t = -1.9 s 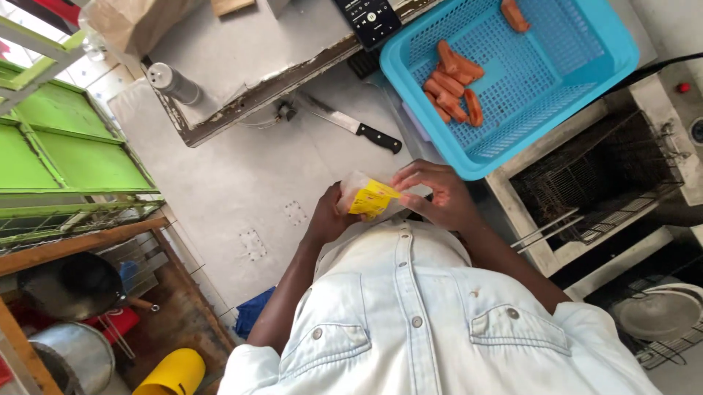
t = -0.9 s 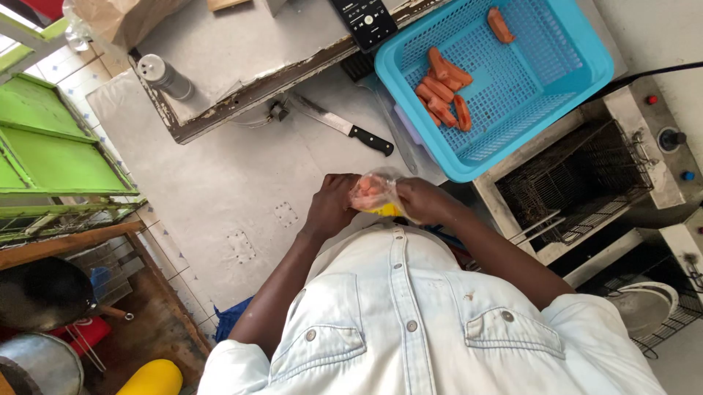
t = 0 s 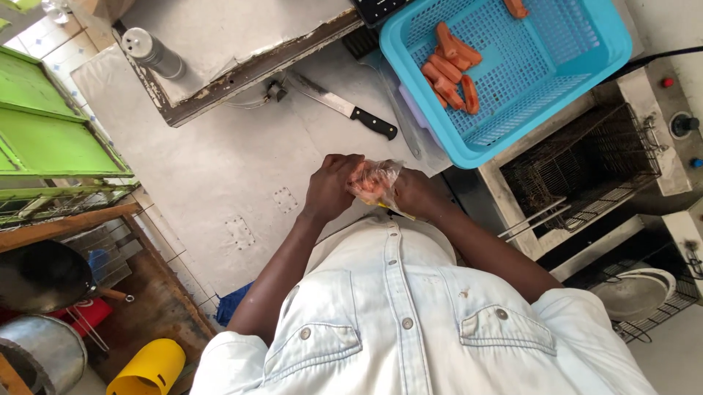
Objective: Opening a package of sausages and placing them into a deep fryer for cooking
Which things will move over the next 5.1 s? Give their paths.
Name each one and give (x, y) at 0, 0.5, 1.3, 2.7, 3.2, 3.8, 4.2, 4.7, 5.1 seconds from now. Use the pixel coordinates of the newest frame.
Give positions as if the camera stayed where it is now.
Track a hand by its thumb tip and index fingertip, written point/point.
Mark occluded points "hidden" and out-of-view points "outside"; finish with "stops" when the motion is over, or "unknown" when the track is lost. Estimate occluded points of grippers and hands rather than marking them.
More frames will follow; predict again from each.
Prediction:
sausage package with yellow label: (373, 184) (374, 176) (341, 166) (187, 149) (211, 133) (228, 136) (239, 141) stops
blue plastic basket: (503, 64) (503, 64) (503, 64) (503, 64) (497, 52) (628, 165) outside outside outside
bunch of sausages: (451, 70) (451, 70) (451, 70) (451, 70) (451, 70) (565, 166) outside outside outside
left hand: (354, 189)/(360, 159) (351, 189)/(353, 159) (349, 197)/(341, 168) (173, 150)/(180, 161) (186, 142)/(173, 160) (232, 132)/(219, 140) (331, 135)/(319, 129) (353, 156)/(340, 147) (343, 157)/(332, 148)
right hand: (389, 190)/(382, 177) (391, 186)/(403, 188) (367, 159)/(387, 118) (368, 145)/(366, 143) (514, 110)/(530, 122) (634, 251)/(652, 237) outside outside outside

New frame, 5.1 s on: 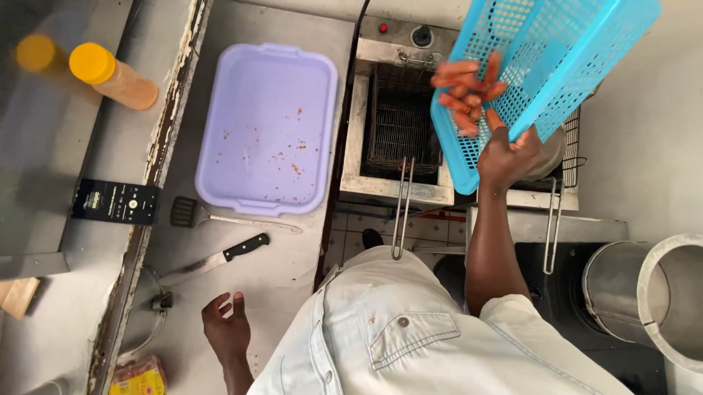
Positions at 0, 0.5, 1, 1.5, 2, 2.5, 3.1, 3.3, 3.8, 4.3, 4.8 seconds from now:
blue plastic basket: (533, 71) (538, 75) (529, 78) (560, 80) (310, 107) (260, 119) stops
bunch of sausages: (467, 90) (411, 116) (395, 125) (395, 125) (395, 125) (395, 125) (395, 134) (391, 136) (393, 134) (394, 140) (401, 135)
left hand: (238, 295)/(229, 296) (237, 291)/(229, 291) (238, 295)/(230, 295) (239, 298)/(232, 298) (244, 306)/(236, 305) (254, 300)/(247, 299) (283, 281)/(262, 278) (293, 281)/(270, 279) (297, 281)/(273, 279) (295, 289)/(274, 284) (311, 280)/(292, 274)
right hand: (504, 125)/(504, 136) (510, 145)/(513, 162) (514, 152)/(517, 173) (554, 160)/(564, 173) (350, 131)/(350, 118) (394, 171)/(418, 160) (396, 204)/(406, 218) (393, 205)/(398, 213) (394, 212)/(396, 217) (400, 217)/(403, 224) (400, 211)/(409, 214)

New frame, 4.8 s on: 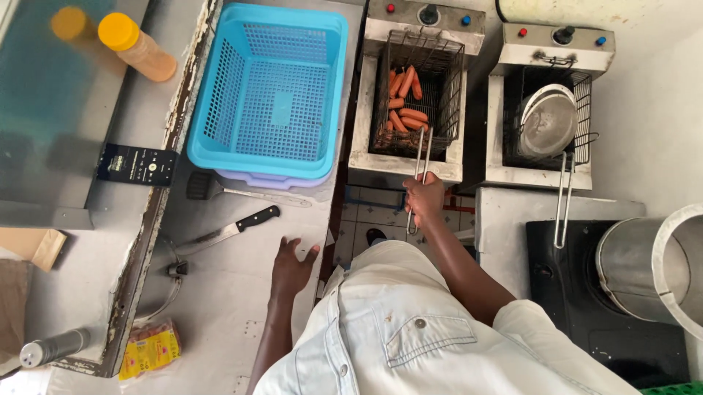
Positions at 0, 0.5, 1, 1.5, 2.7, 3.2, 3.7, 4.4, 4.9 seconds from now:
bunch of sausages: (405, 101) (411, 100) (415, 92) (418, 91) (408, 112) stops
wire fryer basket: (420, 94) (423, 90) (426, 83) (428, 83) (415, 106) (421, 100) stops
left hand: (317, 246)/(299, 243) (328, 247)/(306, 246) stops
right hand: (406, 181)/(415, 184) (407, 174)/(414, 177) (393, 166)/(407, 172) (390, 182)/(405, 182) (389, 184)/(394, 191) (394, 189)/(404, 186) (394, 193)/(403, 188) (396, 190)/(407, 184) (396, 190)/(407, 183)

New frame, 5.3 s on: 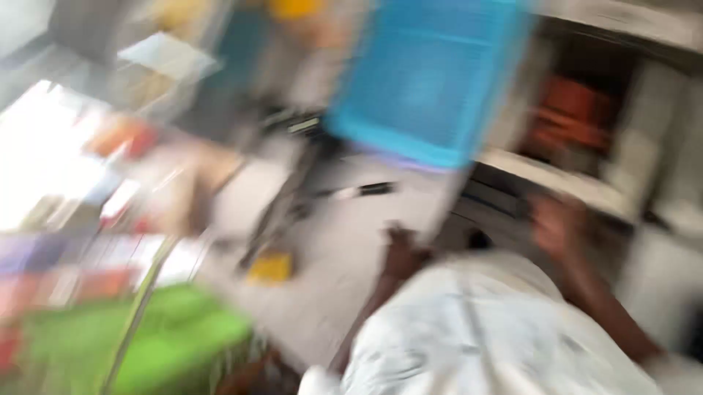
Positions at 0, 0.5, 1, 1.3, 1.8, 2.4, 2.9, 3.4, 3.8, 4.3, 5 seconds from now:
bunch of sausages: (569, 115) (565, 131) (553, 135) (562, 126) (567, 123) stops
wire fryer basket: (577, 101) (575, 115) (573, 128) (584, 117) stops
left hand: (423, 252)/(420, 236) (427, 251)/(405, 231) stops
right hand: (520, 218)/(522, 207) (539, 216)/(537, 201) (516, 217)/(531, 217) (526, 208)/(544, 211) (521, 211)/(538, 212) stops

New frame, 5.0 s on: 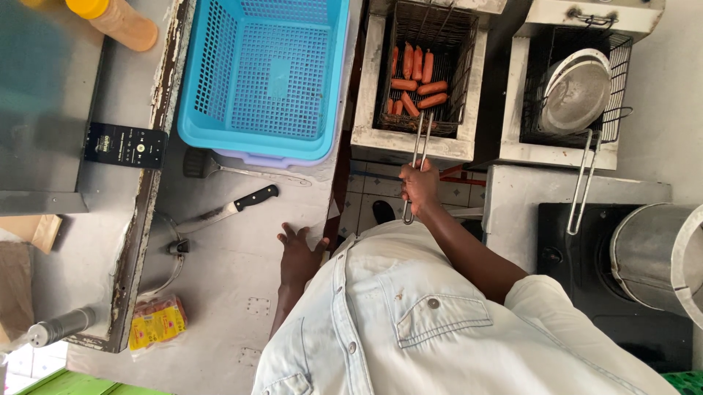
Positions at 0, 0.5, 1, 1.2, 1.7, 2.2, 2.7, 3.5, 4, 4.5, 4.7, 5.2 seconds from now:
wire fryer basket: (428, 69) (428, 69) (429, 69) (429, 68) (423, 65) (413, 85) stops
black-handled knife: (230, 207) (230, 207) (230, 207) (230, 207) (230, 207) (230, 207) (231, 215) (230, 224) stops
slotted spatula with metal handle: (245, 171) (245, 171) (245, 171) (245, 171) (245, 171) (245, 171) (245, 171) (278, 185) (342, 228) (408, 272) (432, 303) (559, 376)
left hand: (328, 239)/(306, 231) (327, 239)/(306, 230) (327, 240)/(306, 230) (327, 240)/(306, 231) (321, 241)/(301, 234) (277, 274)/(266, 271) (270, 297)/(261, 291) (231, 295)/(227, 293) (371, 283)/(370, 279) (413, 284)/(402, 288) (445, 317)/(437, 319) outside
right hand: (400, 174)/(412, 170) (400, 174)/(411, 169) (400, 174)/(411, 169) (401, 172)/(413, 168) (419, 157)/(412, 157) (326, 182)/(325, 173) (272, 223)/(266, 212) (309, 216)/(315, 212) (378, 288)/(377, 281) (475, 347)/(478, 339) outside outside

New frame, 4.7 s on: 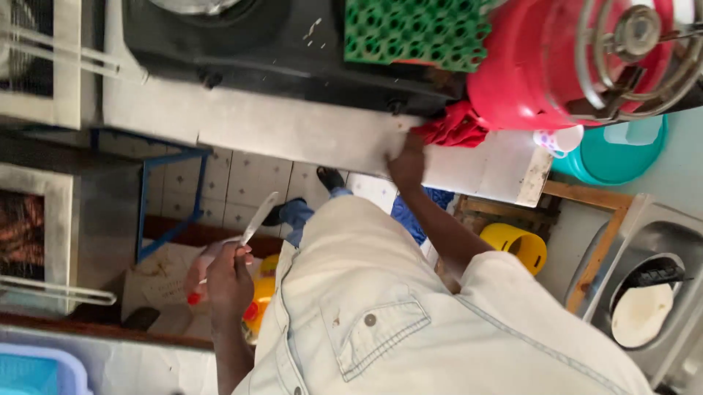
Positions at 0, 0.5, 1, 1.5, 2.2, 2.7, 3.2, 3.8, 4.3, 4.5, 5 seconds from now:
slotted spatula with metal handle: (247, 234) (300, 141) (228, 73) (206, 80) (259, 151) (234, 138) (205, 154) (254, 165) (227, 172) (221, 175) (278, 106)
red cloth: (453, 127) (386, 166) (261, 151) (259, 176) (314, 46) (270, 165) (257, 177) (308, 176) (303, 202) (328, 161) (301, 109)
left hand: (239, 247)/(245, 252) (305, 174)/(311, 183) (280, 182)/(283, 187) (258, 183)/(268, 180) (263, 205)/(279, 210) (247, 190)/(264, 197) (235, 190)/(248, 198) (265, 202)/(266, 207) (233, 209)/(230, 203) (236, 207)/(232, 196) (279, 203)/(282, 197)
right hand: (388, 147)/(400, 138) (382, 162)/(390, 147) (273, 160)/(290, 99) (256, 163)/(255, 148) (339, 17)/(344, 16) (263, 170)/(266, 172) (265, 197)/(263, 174) (307, 163)/(298, 160) (333, 209)/(329, 214) (316, 199)/(317, 199) (283, 133)/(299, 135)

